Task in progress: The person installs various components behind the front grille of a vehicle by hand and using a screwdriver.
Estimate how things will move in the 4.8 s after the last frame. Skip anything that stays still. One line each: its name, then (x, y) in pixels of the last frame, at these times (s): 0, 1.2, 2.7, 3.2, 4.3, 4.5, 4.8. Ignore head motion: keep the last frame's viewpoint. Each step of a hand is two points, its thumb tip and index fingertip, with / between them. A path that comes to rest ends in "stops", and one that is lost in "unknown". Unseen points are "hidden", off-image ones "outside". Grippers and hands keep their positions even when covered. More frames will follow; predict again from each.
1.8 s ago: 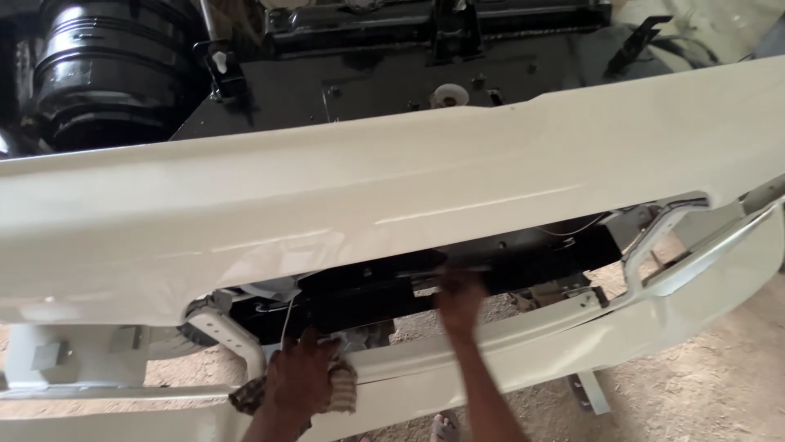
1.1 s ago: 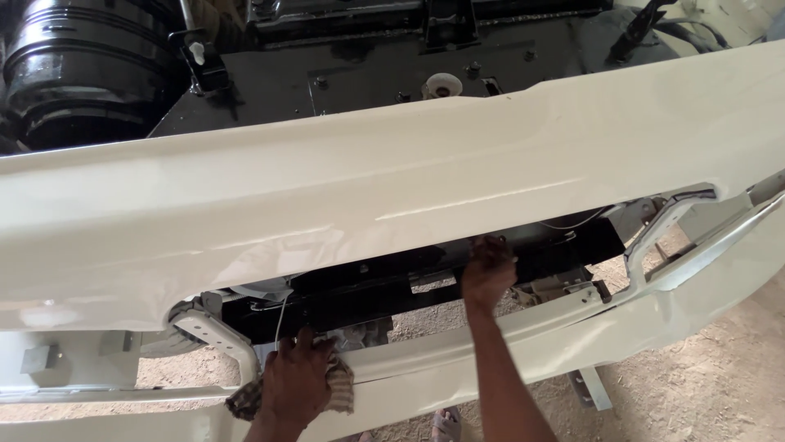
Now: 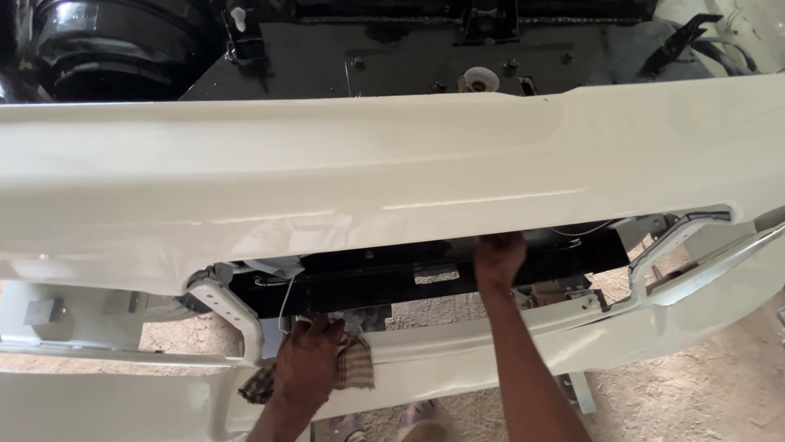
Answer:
checkered cloth rag: (319, 367) (348, 358) (342, 364) (345, 368) (345, 365) stops
thin screwdriver-like brush tool: (494, 238) (549, 233) (539, 245) (415, 260) (397, 261) (395, 261) (530, 248)
left hand: (333, 356)/(341, 322) (350, 343)/(361, 312) (344, 348)/(352, 321) (348, 358)/(355, 322) (358, 349)/(354, 321) (353, 349)/(351, 325) (350, 350)/(349, 323)
right hand: (478, 233)/(483, 222) (536, 238)/(534, 232) (535, 246)/(530, 245) (410, 263)/(410, 260) (478, 254)/(476, 250) (395, 263)/(396, 254) (511, 243)/(514, 244)

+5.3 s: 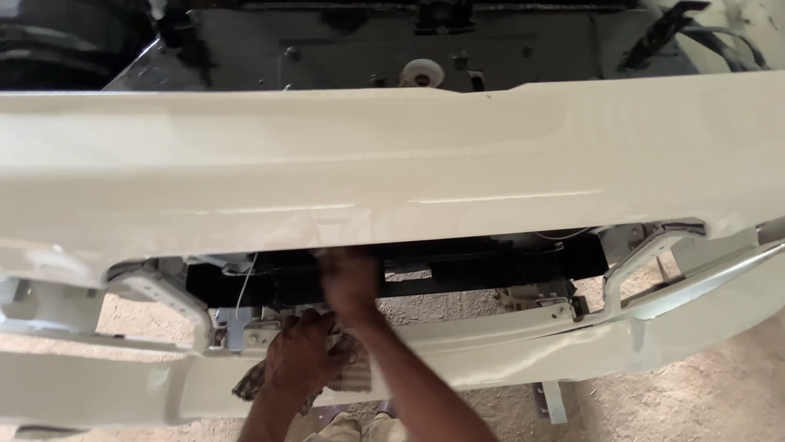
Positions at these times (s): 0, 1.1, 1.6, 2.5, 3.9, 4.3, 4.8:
checkered cloth rag: (313, 370) (310, 365) (351, 352) (386, 348) stops
thin screwdriver-like brush tool: (340, 253) hidden (530, 238) (534, 246) (519, 236) (527, 238) (533, 246)
left hand: (350, 348)/(332, 321) (320, 351)/(324, 310) (372, 336)/(373, 305) (397, 327)/(407, 299) (400, 339)/(409, 303) stops
right hand: (331, 255)/(333, 250) (405, 222)/(410, 207) (516, 234)/(522, 222) (522, 251)/(522, 235) (505, 241)/(508, 238) (512, 245)/(514, 229) (521, 250)/(525, 234)

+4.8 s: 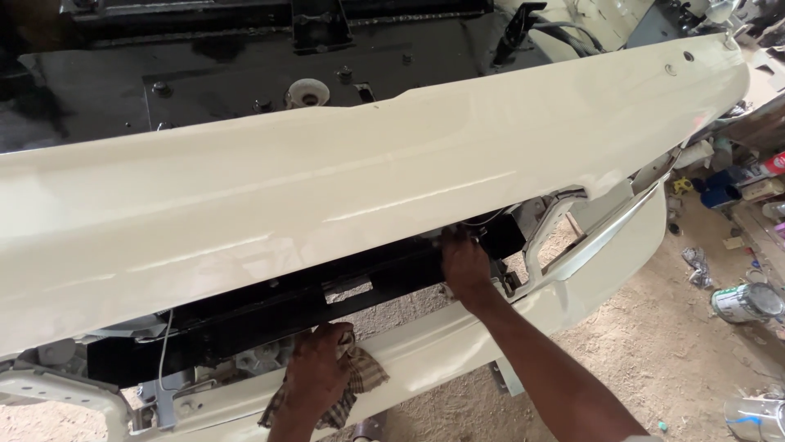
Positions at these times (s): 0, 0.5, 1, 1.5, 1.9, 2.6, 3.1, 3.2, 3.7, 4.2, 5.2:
checkered cloth rag: (334, 378) (331, 377) (330, 377) (333, 379) (333, 378) (330, 377) (327, 376) (327, 373) (299, 394) (306, 386) (298, 362)
thin screwdriver-like brush tool: (457, 237) (446, 232) (435, 235) (447, 235) (437, 237) (446, 238) (430, 245) (404, 256) (388, 249) (430, 248) (500, 248)
left hand: (344, 362)/(349, 323) (342, 363)/(348, 322) (340, 361)/(347, 323) (342, 360)/(347, 323) (342, 357)/(346, 323) (337, 359)/(345, 321) (337, 357)/(341, 324) (338, 357)/(341, 323) (313, 366)/(307, 335) (315, 367)/(317, 335) (292, 333)/(280, 315)
right hand: (448, 243)/(448, 228) (438, 242)/(437, 226) (424, 226)/(429, 218) (441, 240)/(444, 223) (423, 242)/(435, 226) (425, 244)/(437, 227) (417, 249)/(420, 243) (394, 266)/(392, 258) (377, 239)/(375, 229) (352, 241)/(355, 234) (514, 248)/(514, 245)

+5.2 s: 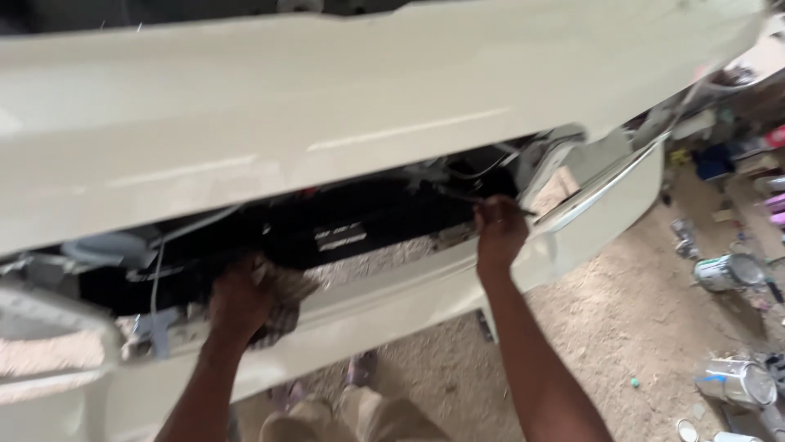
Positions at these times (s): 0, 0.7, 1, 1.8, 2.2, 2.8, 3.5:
checkered cloth rag: (272, 302) (268, 306) (263, 309) (265, 307) (265, 309) (266, 309) (263, 284)
thin screwdriver-like brush tool: (481, 201) (442, 209) (474, 191) (439, 195) (479, 198) (456, 204) (409, 182)
left hand: (266, 273)/(256, 256) (258, 282)/(248, 260) (256, 287)/(244, 262) (257, 288)/(244, 262) (256, 288)/(246, 264) (256, 291)/(247, 265) (258, 264)/(232, 251)
right hand: (494, 201)/(496, 198) (440, 209)/(440, 203) (473, 198)/(475, 190) (438, 200)/(433, 196) (477, 193)/(473, 197) (456, 202)/(450, 202) (419, 188)/(413, 187)

